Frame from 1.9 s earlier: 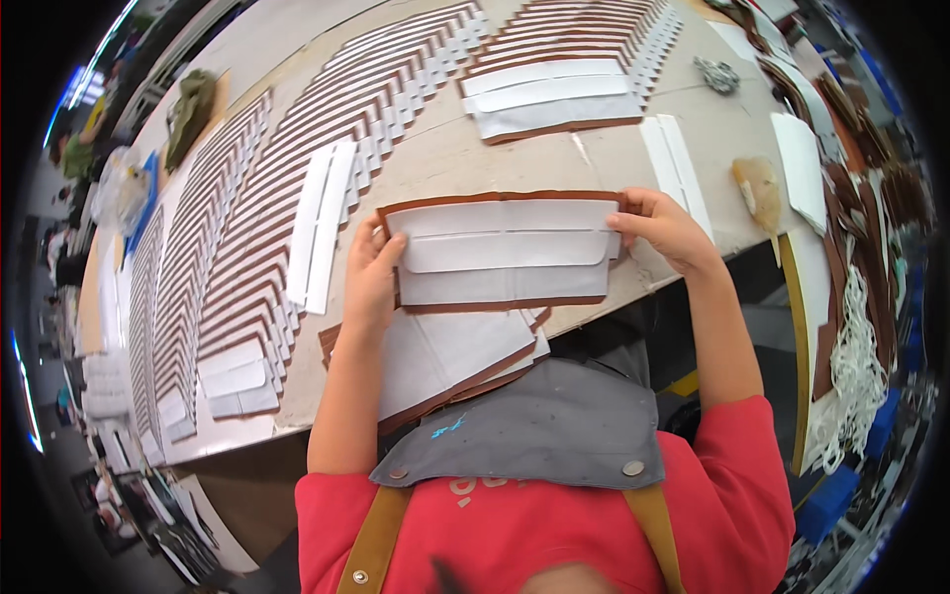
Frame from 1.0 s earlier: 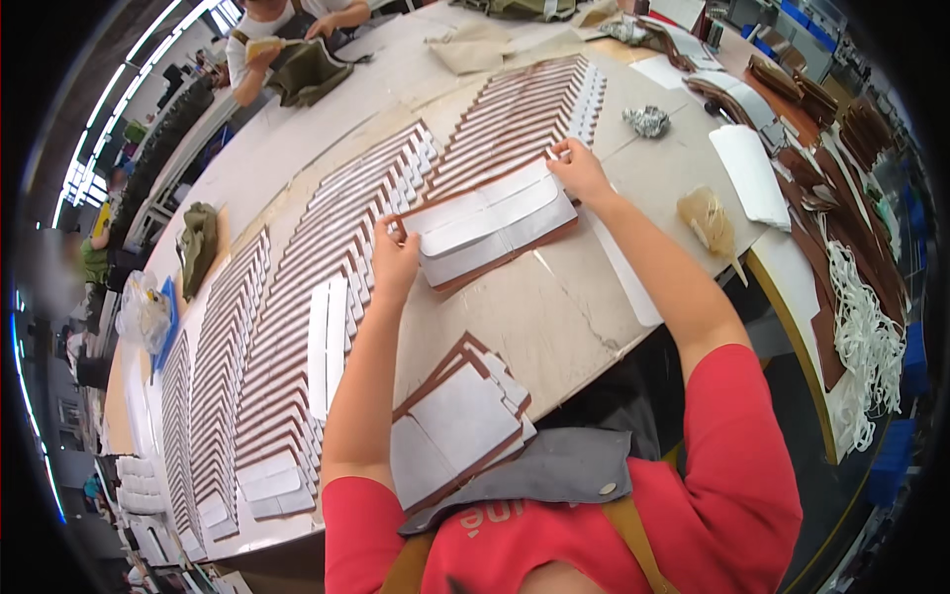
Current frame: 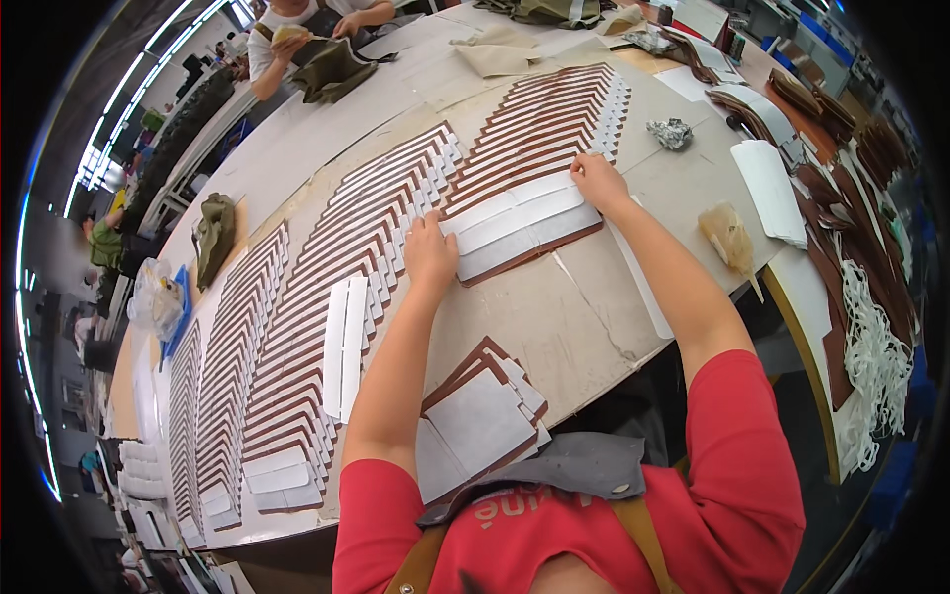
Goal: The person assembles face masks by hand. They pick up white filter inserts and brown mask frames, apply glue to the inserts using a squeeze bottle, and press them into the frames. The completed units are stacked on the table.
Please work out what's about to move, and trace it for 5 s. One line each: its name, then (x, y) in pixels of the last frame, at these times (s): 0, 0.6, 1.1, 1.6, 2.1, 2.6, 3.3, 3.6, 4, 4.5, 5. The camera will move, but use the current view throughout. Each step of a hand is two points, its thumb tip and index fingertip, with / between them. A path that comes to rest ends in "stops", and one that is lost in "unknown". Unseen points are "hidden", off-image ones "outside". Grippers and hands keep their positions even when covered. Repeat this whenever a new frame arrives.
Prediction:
white slotted insert strip: (644, 282) (644, 282) (644, 282) (644, 282) (642, 261) (689, 288) (366, 443) (376, 434) (422, 440) stops
left hand: (450, 235)/(437, 214) (536, 242)/(531, 213) (538, 238)/(532, 210) (513, 362)/(510, 333) (518, 363)/(521, 347) (541, 367)/(542, 357) (389, 459)/(392, 449) (383, 467)/(375, 464) (413, 491)/(397, 485) (410, 484)/(397, 465) (411, 483)/(397, 463)
right hand: (577, 173)/(579, 171) (577, 174)/(585, 167) (563, 184)/(560, 165) (559, 328)/(548, 325) (626, 230)/(627, 224) (656, 222)/(662, 220) (476, 346)/(462, 337) (505, 360)/(505, 321) (530, 406)/(518, 379) (530, 404)/(512, 389) (534, 403)/(513, 386)

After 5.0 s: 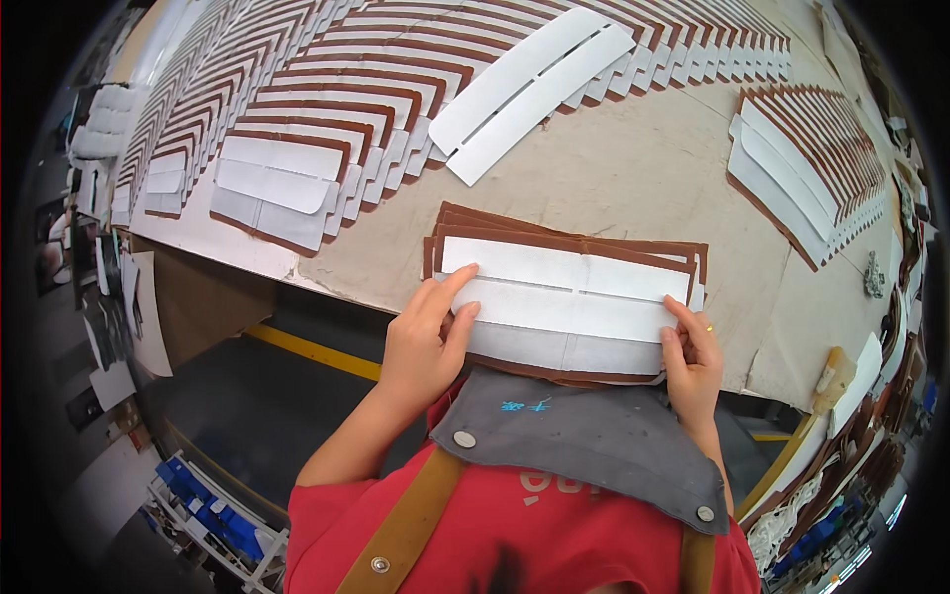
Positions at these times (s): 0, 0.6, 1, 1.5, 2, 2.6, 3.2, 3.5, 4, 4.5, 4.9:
brown-edged white panel: (568, 342) (568, 342) (568, 342) (568, 342) (568, 342) (588, 328) (724, 305) (719, 269) (724, 274) (717, 266) (716, 266)
white slotted insert strip: (572, 290) (582, 293) (592, 294) (597, 299) (593, 308) (608, 329) (763, 314) (753, 272) (763, 278) (751, 269) (754, 265)
left hand: (473, 310)/(474, 272) (464, 306)/(468, 270) (455, 299)/(461, 266) (457, 297)/(461, 265) (563, 330)/(586, 300) (528, 259)/(547, 220) (652, 223)/(697, 200) (685, 259)/(709, 211) (642, 212)/(648, 149) (671, 280)/(696, 222) (672, 252)/(689, 218)
right hand: (664, 335)/(665, 303) (664, 333)/(664, 297) (658, 333)/(661, 294) (674, 326)/(674, 286) (616, 267)/(622, 254) (624, 268)/(629, 264) (745, 257)/(746, 251) (716, 259)/(734, 224) (735, 305)/(757, 281) (707, 270)/(712, 233) (704, 271)/(715, 230)

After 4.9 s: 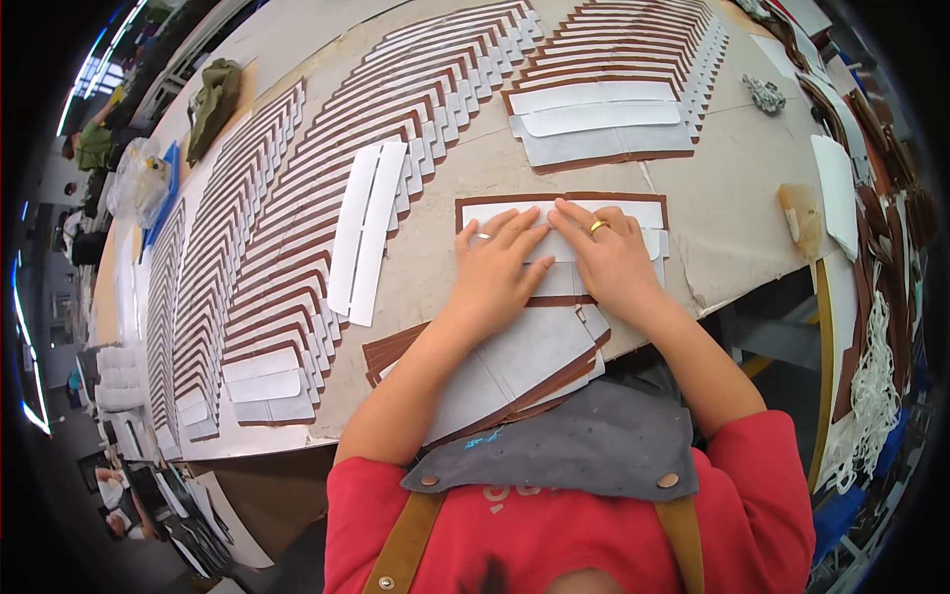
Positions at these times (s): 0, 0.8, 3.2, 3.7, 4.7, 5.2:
brown-edged white panel: (561, 249) (567, 250) (593, 141) (587, 136) (594, 130) (594, 130)
white slotted insert strip: (561, 230) (562, 228) (588, 123) (587, 123) (591, 113) (591, 113)
left hand: (543, 263)/(539, 226) (488, 226)/(485, 203) (541, 107)/(530, 79) unknown
right hand: (586, 252)/(563, 217) (588, 203)/(588, 193) (654, 104)/(652, 98) (626, 105)/(629, 74) (686, 81)/(688, 72) (715, 82)/(712, 75)

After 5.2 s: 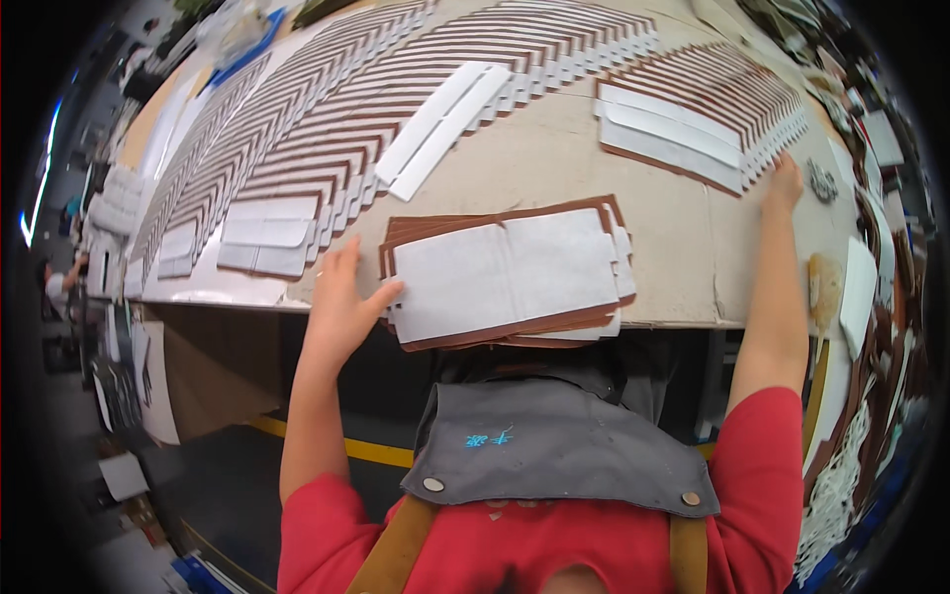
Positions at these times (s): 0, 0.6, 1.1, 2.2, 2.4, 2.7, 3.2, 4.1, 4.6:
stack of brown-edged white panels: (505, 276) (519, 276) (490, 279) (386, 272) stops
white slotted insert strip: (441, 126) (441, 126) (441, 126) (441, 128) (437, 125) (467, 100) (603, 210) (605, 207) (537, 157)
white slotted insert strip: hidden hidden hidden (441, 128) (436, 125) (467, 100) (601, 210) (602, 208) (704, 236)
white slotted insert strip: hidden hidden hidden (441, 128) (436, 125) (467, 100) (601, 210) (602, 208) (704, 236)
left hand: (388, 286)/(356, 239) (425, 265)/(401, 231) (381, 264)/(354, 221) (425, 139)/(409, 116) (420, 133)/(403, 116) (466, 97)/(464, 93) (591, 202)/(595, 207) (599, 220)/(595, 222) (489, 125)/(495, 134)
right hand: (781, 154)/(780, 148) (479, 242)/(481, 210) (462, 235)/(466, 225) (648, 231)/(643, 228) (644, 229)/(640, 226) (650, 226)/(645, 220) (582, 224)/(601, 219) (606, 235)/(609, 220) (735, 253)/(728, 247)

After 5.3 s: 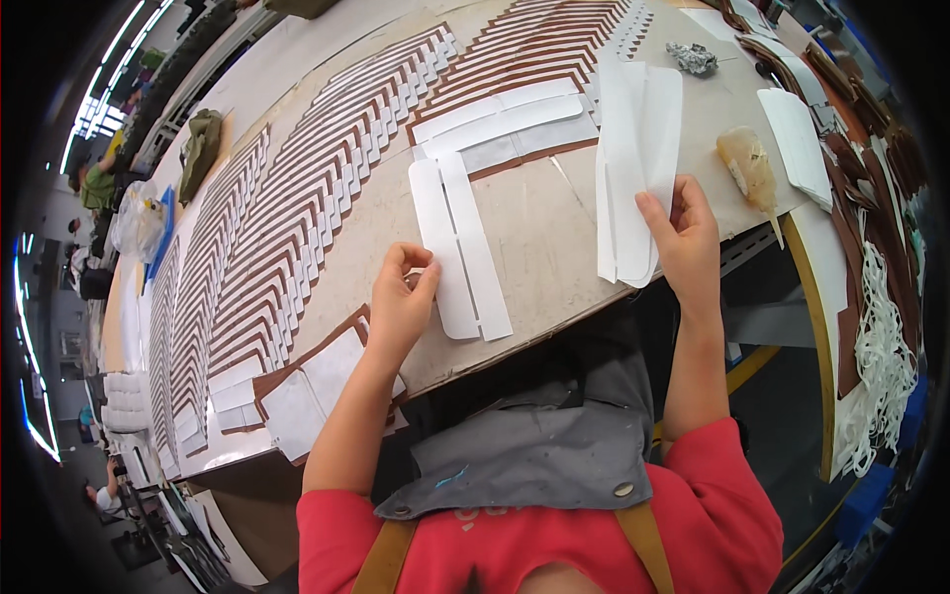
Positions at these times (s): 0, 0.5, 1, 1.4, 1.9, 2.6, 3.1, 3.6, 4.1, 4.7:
white slotted insert strip: (459, 245) (454, 223) (454, 223) (445, 241) (271, 267) (301, 258) stops
white slotted insert strip: (635, 171) (526, 232) (462, 279) (483, 259) (292, 250) (305, 251) (269, 268) (277, 263) (301, 270) (392, 163)
white slotted insert strip: (638, 174) (532, 235) (721, 203) (645, 147) (577, 140) (444, 146) (354, 170) (337, 188) (330, 208) (330, 208)
left hand: (437, 267)/(431, 260) (532, 286)/(524, 258) (428, 262)/(425, 255) (467, 276)/(460, 261) (280, 287)/(276, 277) (296, 266)/(294, 265) (246, 284)/(254, 281) (247, 272)/(254, 269) (266, 264)/(273, 261) (280, 302)/(280, 288)
right hand: (642, 192)/(647, 196) (546, 285)/(549, 277) (747, 185)/(738, 174) (661, 181)/(655, 176) (602, 177)/(595, 165) (455, 140)/(449, 118) (355, 202)/(355, 191) (334, 218)/(333, 212) (302, 231)/(312, 242) (403, 154)/(404, 135)

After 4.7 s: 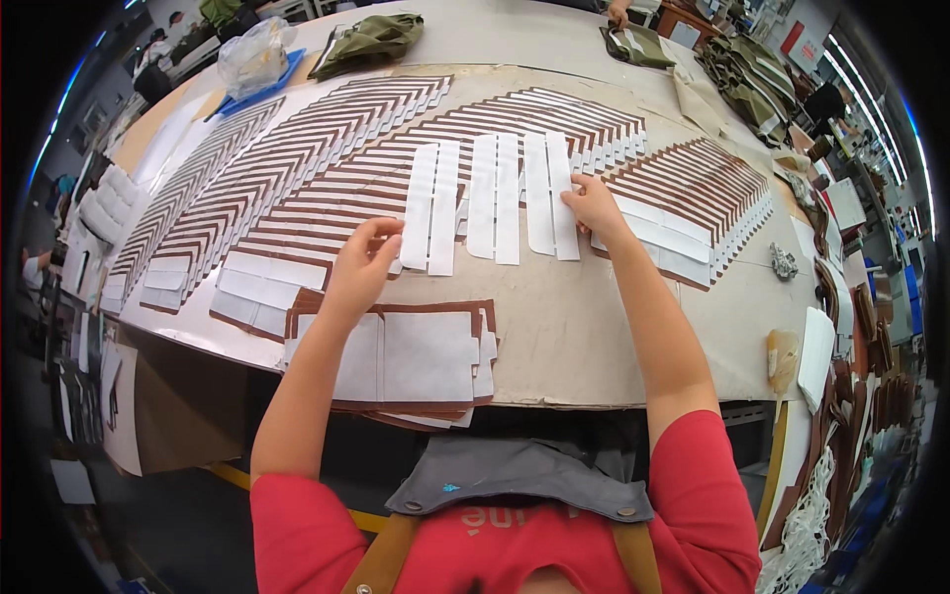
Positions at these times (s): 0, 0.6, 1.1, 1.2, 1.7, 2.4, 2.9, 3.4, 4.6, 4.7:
yellowish glue squeeze bottle: (781, 359) (781, 359) (781, 359) (781, 359) (781, 359) (781, 359) (793, 378) (790, 390) (473, 484) hidden
left hand: (399, 239)/(402, 226) (390, 265)/(396, 255) (379, 282)/(386, 271) (370, 284)/(376, 273) (221, 389)/(219, 377) (411, 533)/(406, 525) (410, 515)/(405, 508) (358, 475)/(356, 466) (284, 332)/(284, 309) (291, 323)/(278, 287)
right hand: (564, 196)/(568, 180) (565, 183)/(564, 173) (562, 199)/(568, 181) (562, 194)/(569, 177) (646, 109)/(647, 62) (799, 268)/(805, 251) (791, 340)/(812, 342) (790, 350)/(809, 356) (582, 484)/(589, 386) (431, 354)/(395, 319)

